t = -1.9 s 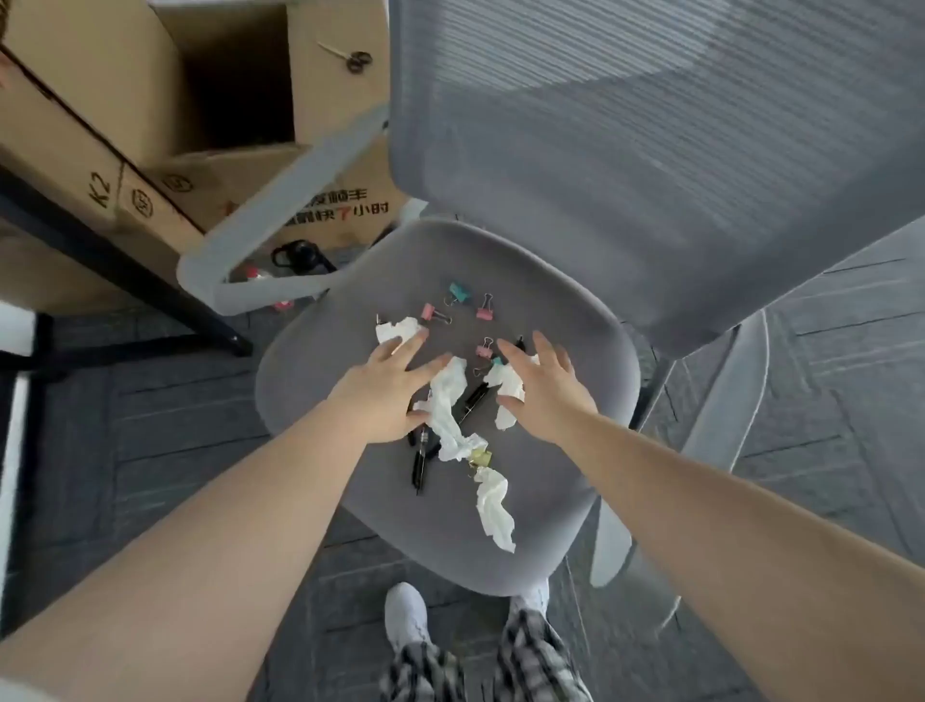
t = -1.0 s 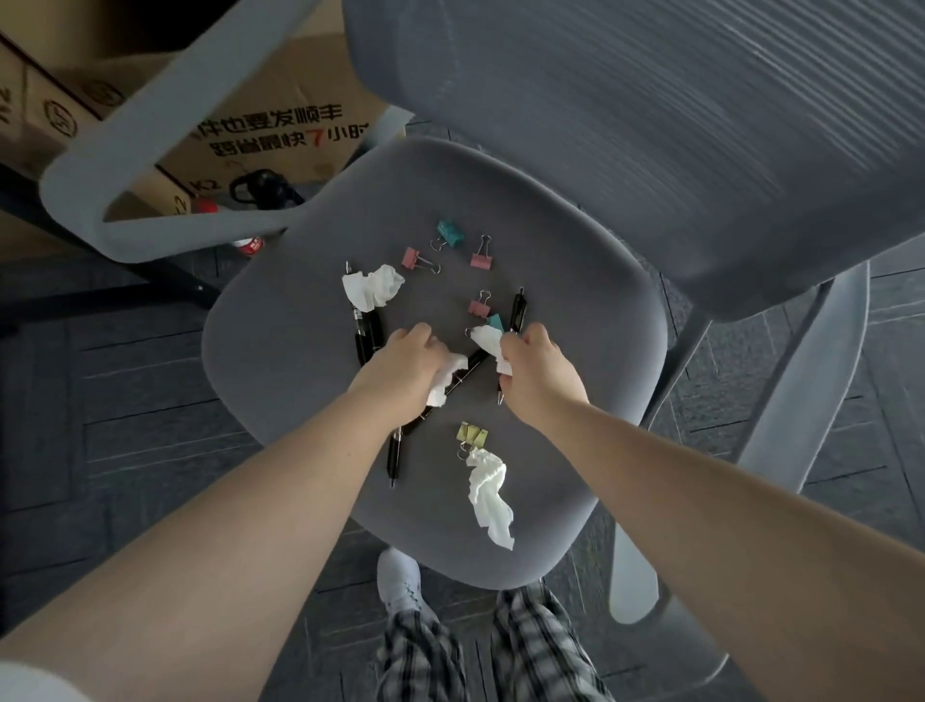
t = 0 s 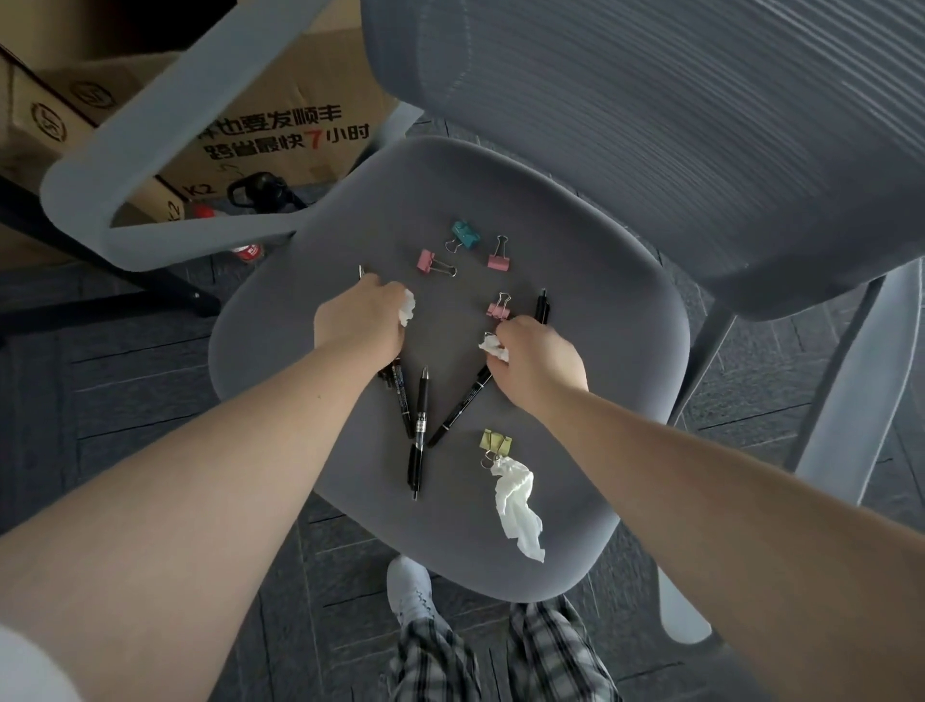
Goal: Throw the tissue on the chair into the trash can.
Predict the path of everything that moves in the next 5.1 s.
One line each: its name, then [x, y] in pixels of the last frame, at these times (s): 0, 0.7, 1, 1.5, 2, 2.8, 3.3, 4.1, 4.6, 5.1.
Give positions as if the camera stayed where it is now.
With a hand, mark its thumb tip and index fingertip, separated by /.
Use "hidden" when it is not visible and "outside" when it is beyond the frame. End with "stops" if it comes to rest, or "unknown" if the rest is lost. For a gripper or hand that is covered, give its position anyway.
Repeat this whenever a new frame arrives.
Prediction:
crumpled white tissue: [406, 307] [412, 388] [405, 439] [340, 495] outside outside outside outside hidden hidden
crumpled white tissue: [517, 507] [515, 525] [489, 476] [442, 487] outside outside outside outside hidden hidden
left hand: [391, 317]/[393, 295] [389, 398]/[392, 379] [384, 449]/[387, 436] [326, 530]/[314, 509] outside outside outside outside outside outside
right hand: [498, 348]/[506, 356] [475, 488]/[508, 457] [506, 518]/[498, 475] [470, 512]/[454, 503] outside outside outside outside outside outside

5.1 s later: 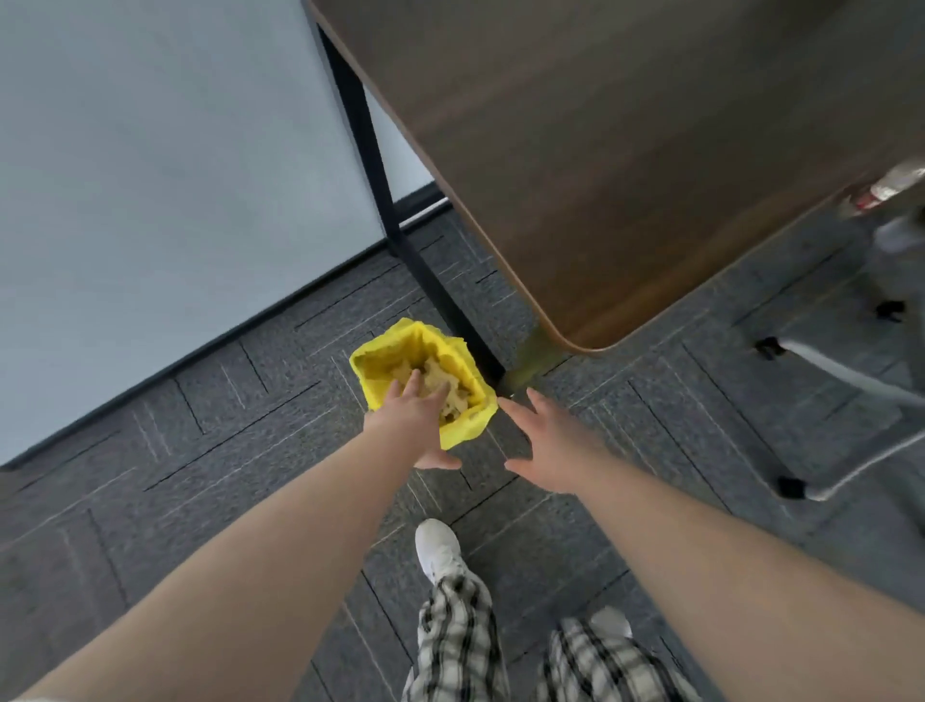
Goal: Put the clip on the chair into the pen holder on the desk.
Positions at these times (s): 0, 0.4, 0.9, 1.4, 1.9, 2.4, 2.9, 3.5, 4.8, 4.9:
left hand: [462, 465]/[447, 374] [735, 542]/[712, 424] outside outside outside outside outside outside outside outside
right hand: [503, 457]/[501, 392] [787, 537]/[788, 453] outside outside outside outside outside outside outside outside

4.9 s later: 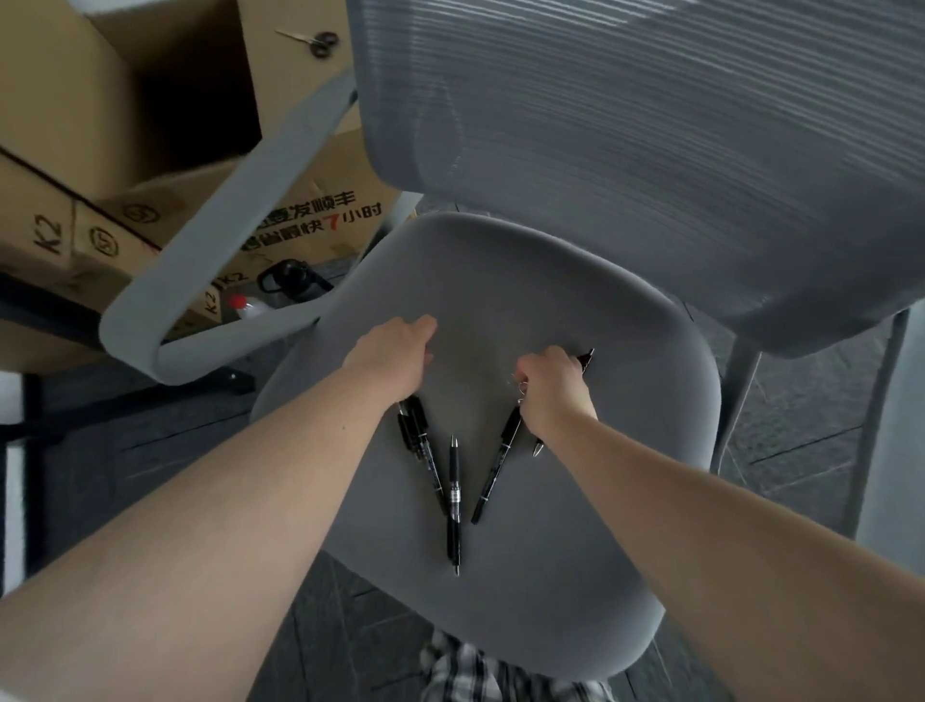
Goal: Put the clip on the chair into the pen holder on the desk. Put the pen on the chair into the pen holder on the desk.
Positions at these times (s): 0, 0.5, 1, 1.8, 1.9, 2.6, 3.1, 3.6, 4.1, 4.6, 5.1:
left hand: [428, 350]/[418, 344] [332, 361]/[324, 360] outside unknown
right hand: [546, 389]/[522, 377] [499, 349]/[463, 336] outside unknown

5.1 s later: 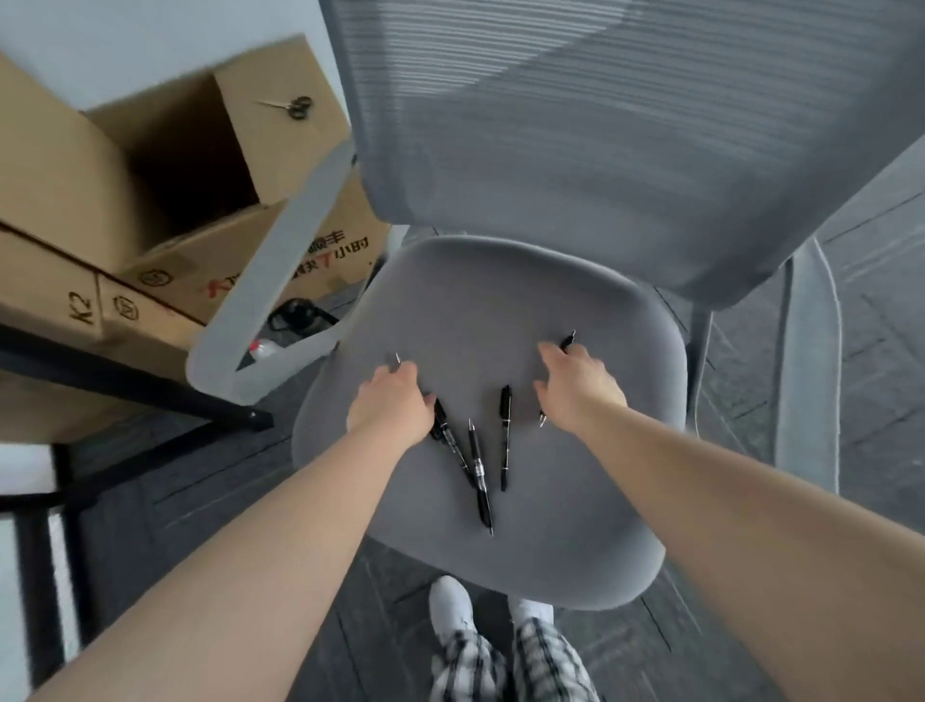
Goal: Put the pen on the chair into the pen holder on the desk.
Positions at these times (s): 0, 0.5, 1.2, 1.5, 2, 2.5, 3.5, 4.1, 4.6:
black and silver pen: [399, 362] [402, 367] [418, 412] [411, 429] [397, 451] [304, 432] hidden hidden hidden
black capped pen: [454, 446] [454, 446] [428, 421] [419, 433] [405, 455] [315, 436] hidden hidden hidden
black and silver pen: [480, 475] [480, 475] [480, 475] [480, 475] [482, 520] hidden hidden hidden hidden
black capped pen: [506, 437] [506, 437] [509, 409] [502, 403] [465, 412] [421, 369] outside outside outside
black and silver pen: [565, 346] [559, 338] [498, 407] [488, 410] [442, 402] [386, 393] hidden hidden hidden
left hand: [431, 391]/[411, 374] [410, 386]/[390, 378] [437, 429]/[420, 431] [418, 442]/[409, 448] [406, 463]/[392, 472] [316, 451]/[305, 465] unknown
right hand: [545, 379]/[545, 356] [556, 390]/[552, 342] [510, 437]/[514, 436] [499, 431]/[506, 429] [462, 462]/[465, 462] [402, 430]/[407, 423] unknown

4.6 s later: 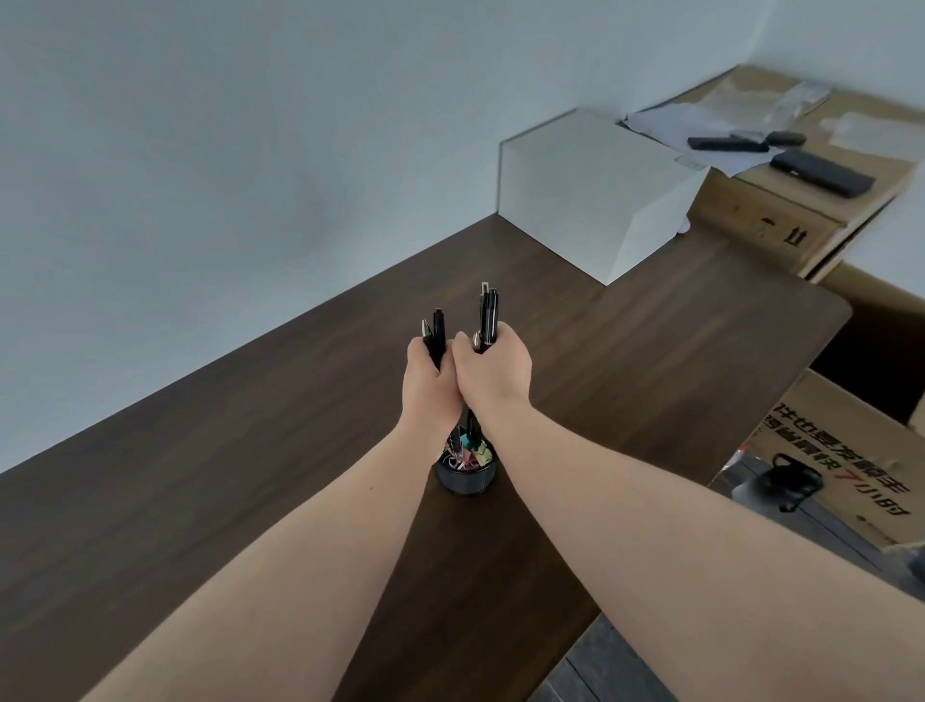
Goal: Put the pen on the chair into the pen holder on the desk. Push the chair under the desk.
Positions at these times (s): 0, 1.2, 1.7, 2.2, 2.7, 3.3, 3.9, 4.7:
left hand: [453, 339]/[449, 351] [470, 398]/[441, 343] [667, 536]/[596, 434] outside outside outside outside outside
right hand: [464, 331]/[475, 349] [486, 387]/[510, 348] [682, 545]/[705, 454] outside unknown

